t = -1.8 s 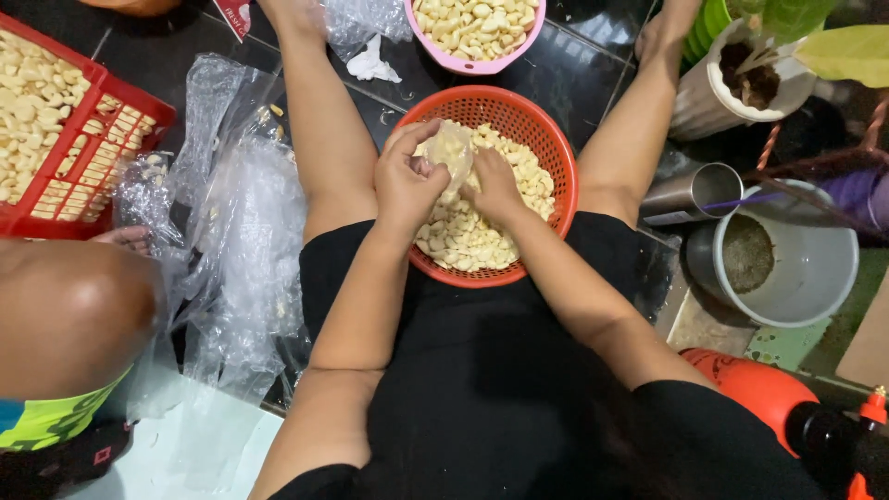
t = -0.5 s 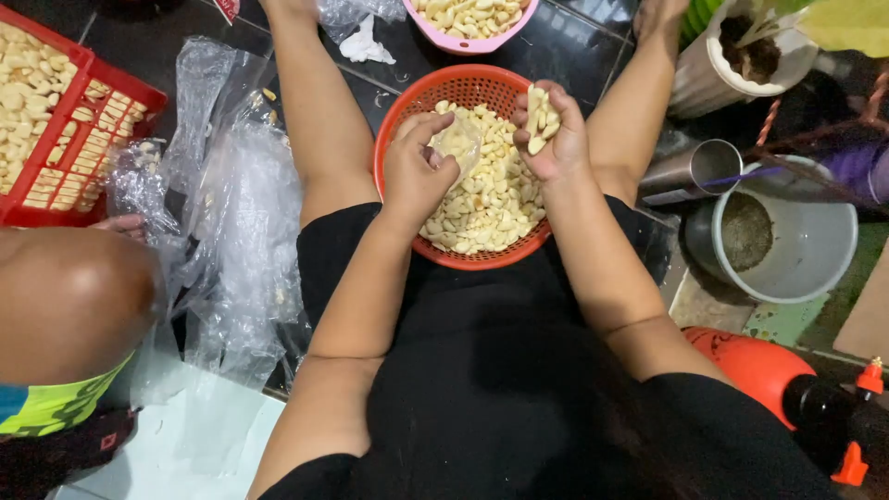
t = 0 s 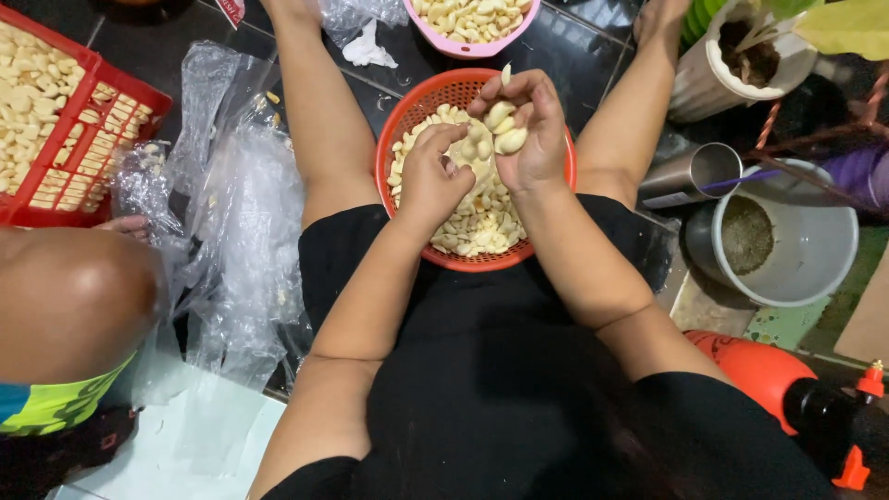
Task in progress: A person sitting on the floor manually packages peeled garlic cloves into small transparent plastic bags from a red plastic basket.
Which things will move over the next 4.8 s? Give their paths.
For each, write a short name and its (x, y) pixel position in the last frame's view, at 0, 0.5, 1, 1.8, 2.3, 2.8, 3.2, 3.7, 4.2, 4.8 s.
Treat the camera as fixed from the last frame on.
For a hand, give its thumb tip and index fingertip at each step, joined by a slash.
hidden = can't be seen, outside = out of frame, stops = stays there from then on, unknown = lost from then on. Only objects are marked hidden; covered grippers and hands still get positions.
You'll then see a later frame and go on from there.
small clear plastic bag: (469, 153) (446, 156) (433, 159) (437, 164) (442, 169) (450, 173) (450, 169) (452, 165) (444, 162) (465, 152)
left hand: (462, 171)/(469, 134) (433, 163)/(440, 122) (413, 158)/(418, 118) (417, 154)/(421, 128) (435, 156)/(438, 120) (451, 155)/(439, 157) (439, 139)/(424, 139) (422, 130)/(420, 118) (414, 119)/(417, 117) (490, 151)/(469, 122)
right hand: (538, 87)/(516, 96) (501, 108)/(494, 110) (483, 206)/(475, 188) (492, 153)/(493, 149) (448, 162)/(446, 135) (473, 139)/(465, 129) (478, 134)/(475, 120) (492, 132)/(485, 118) (459, 161)/(470, 158) (444, 163)/(445, 134)

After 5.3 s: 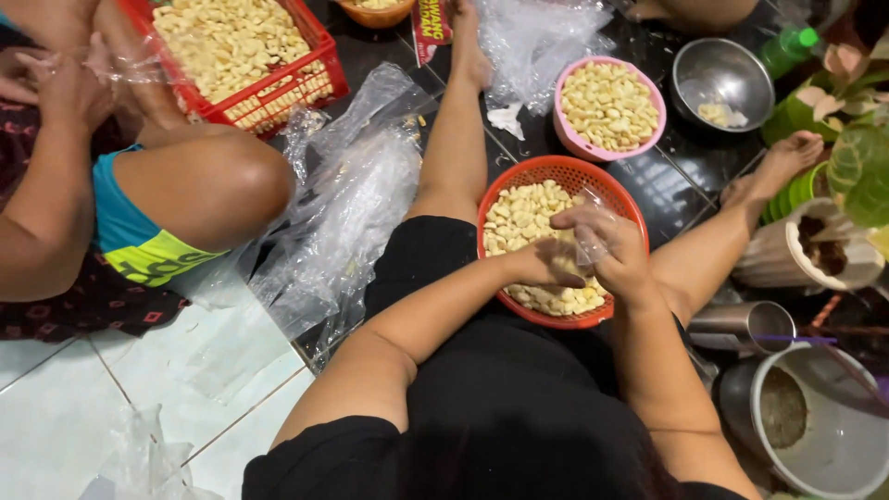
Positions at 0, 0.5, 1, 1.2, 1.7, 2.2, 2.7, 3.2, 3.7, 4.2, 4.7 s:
small clear plastic bag: (578, 254) (582, 256) (573, 273) (576, 269) (578, 275) (515, 259) (557, 262) (562, 256) (552, 276) stops
left hand: (578, 288)/(579, 265) (571, 274)/(567, 278) (560, 297)/(555, 286) (565, 278)/(562, 275) (597, 252)/(598, 256) (525, 211)/(525, 214) (562, 261)/(561, 268) (549, 271)/(554, 257) (547, 303)/(560, 269) (558, 313)/(576, 264) (569, 300)/(576, 259)
right hand: (576, 229)/(561, 226) (575, 309)/(575, 283) (615, 267)/(601, 257) (643, 267)/(641, 266) (554, 266)/(577, 238) (516, 255)/(510, 266) (586, 240)/(584, 243) (556, 251)/(564, 253) (562, 260)/(565, 261) (566, 256)/(568, 259) (571, 261)/(562, 243)

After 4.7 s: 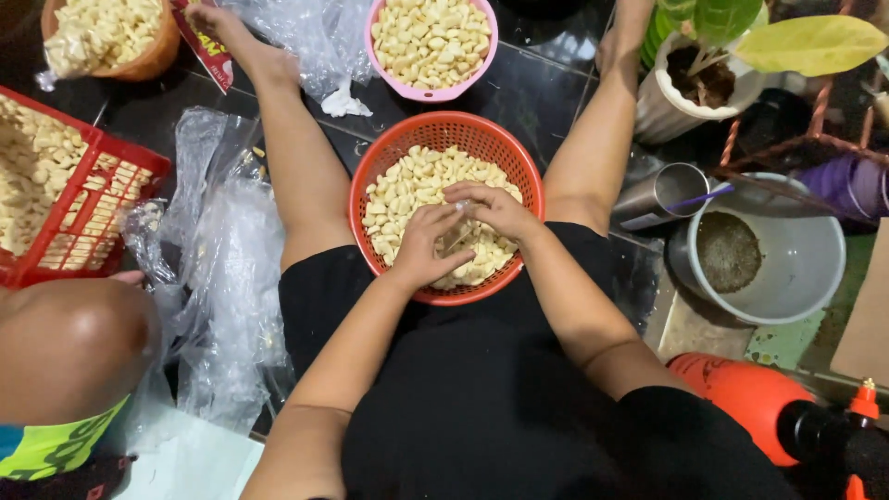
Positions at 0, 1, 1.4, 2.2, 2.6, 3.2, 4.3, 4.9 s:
small clear plastic bag: (457, 239) (434, 215) (486, 93) hidden hidden hidden outside outside
left hand: (476, 257)/(466, 213) (467, 245)/(460, 197) (417, 201)/(408, 188) (397, 189)/(399, 185) (388, 187)/(391, 184) (260, 176)/(226, 174) (234, 290)/(223, 293) (125, 256)/(114, 262)
right hand: (467, 214)/(450, 200) (447, 210)/(435, 206) (523, 112)/(516, 106) (456, 176)/(451, 158) (439, 204)/(442, 170) (444, 201)/(451, 173) (450, 195)/(458, 175) (456, 196)/(456, 180)

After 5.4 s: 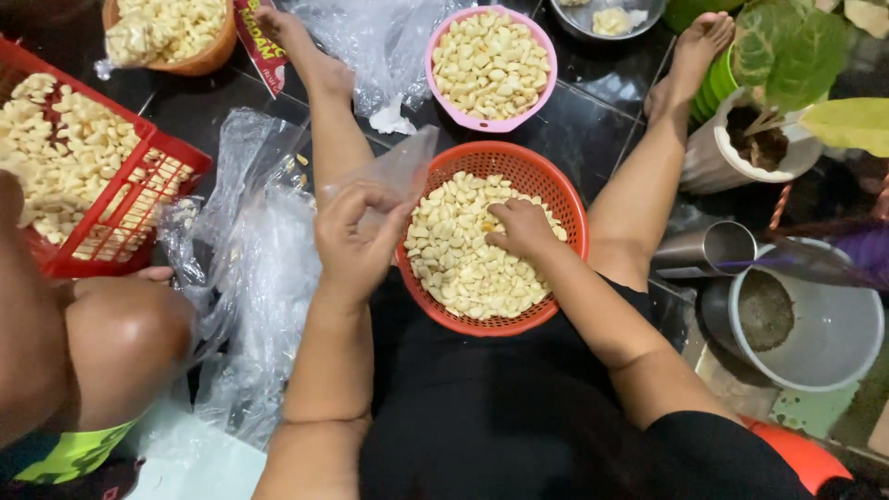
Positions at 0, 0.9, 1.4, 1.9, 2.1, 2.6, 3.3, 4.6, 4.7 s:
small clear plastic bag: (389, 172) (449, 218) (432, 210) (472, 223) (477, 226) (456, 210) (473, 216) (496, 226) (497, 224)
left hand: (411, 201)/(398, 209) (484, 249)/(478, 249) (476, 238)/(469, 235) (493, 261)/(481, 241) (461, 237)/(459, 225) (456, 232)/(453, 227) (453, 228)/(466, 213) (489, 236)/(491, 206) (492, 238)/(494, 205)
right hand: (487, 235)/(490, 208) (494, 247)/(496, 236) (499, 229)/(503, 222) (496, 224)/(499, 230) (498, 226)/(498, 224) (488, 259)/(465, 241) (483, 240)/(498, 199) (538, 180)/(535, 165) (535, 183)/(535, 168)

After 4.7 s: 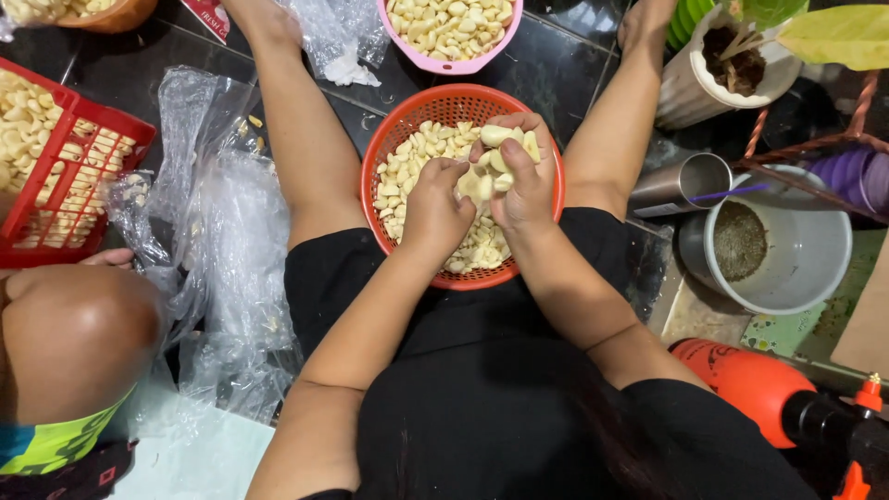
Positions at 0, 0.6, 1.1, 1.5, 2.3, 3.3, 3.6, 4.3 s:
small clear plastic bag: (472, 187) (474, 186) (464, 179) (421, 169) (434, 184) (456, 193) (444, 188) (451, 222)
left hand: (467, 203)/(468, 168) (466, 203)/(467, 170) (453, 193)/(455, 154) (409, 181)/(403, 139) (421, 188)/(430, 164) (443, 193)/(451, 164) (436, 192)/(438, 156) (440, 200)/(440, 187)
right hand: (507, 141)/(507, 124) (506, 156)/(506, 147) (525, 141)/(498, 127) (443, 208)/(458, 169) (477, 179)/(483, 173) (510, 138)/(492, 134) (452, 186)/(451, 160) (479, 187)/(463, 173)

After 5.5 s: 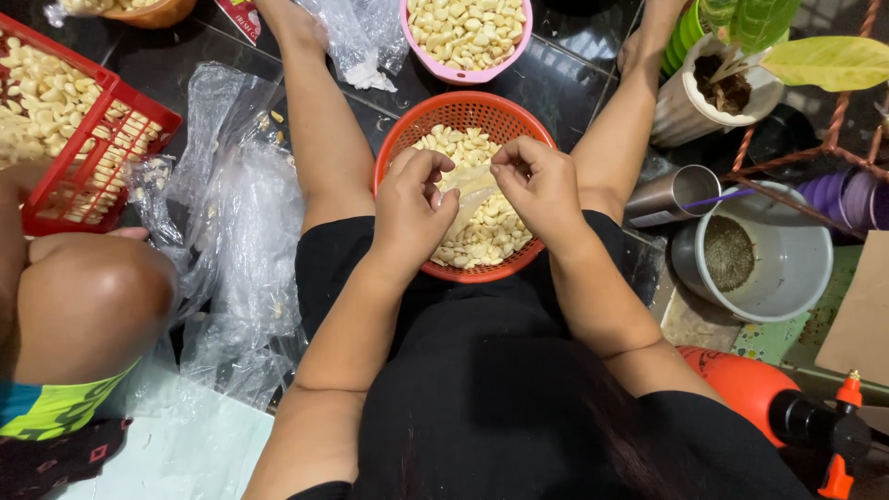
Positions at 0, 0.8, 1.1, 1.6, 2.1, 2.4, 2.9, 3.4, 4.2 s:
small clear plastic bag: (465, 197) (465, 201) (461, 210) (468, 218) (494, 205) (503, 203) (474, 221) (509, 214) (455, 182)
left hand: (452, 192)/(450, 167) (438, 189)/(444, 167) (474, 183)/(448, 146) (494, 254)/(493, 241) (478, 233)/(485, 236) (478, 248)/(474, 242) (471, 229)/(471, 224) (501, 228)/(492, 232) (456, 169)/(451, 170)
right hand: (494, 170)/(492, 163) (482, 230)/(499, 122) (459, 200)/(446, 194) (475, 198)/(446, 196) (504, 251)/(491, 229) (481, 216)/(454, 203) (527, 208)/(531, 205) (554, 192)/(558, 161) (467, 174)/(469, 185)

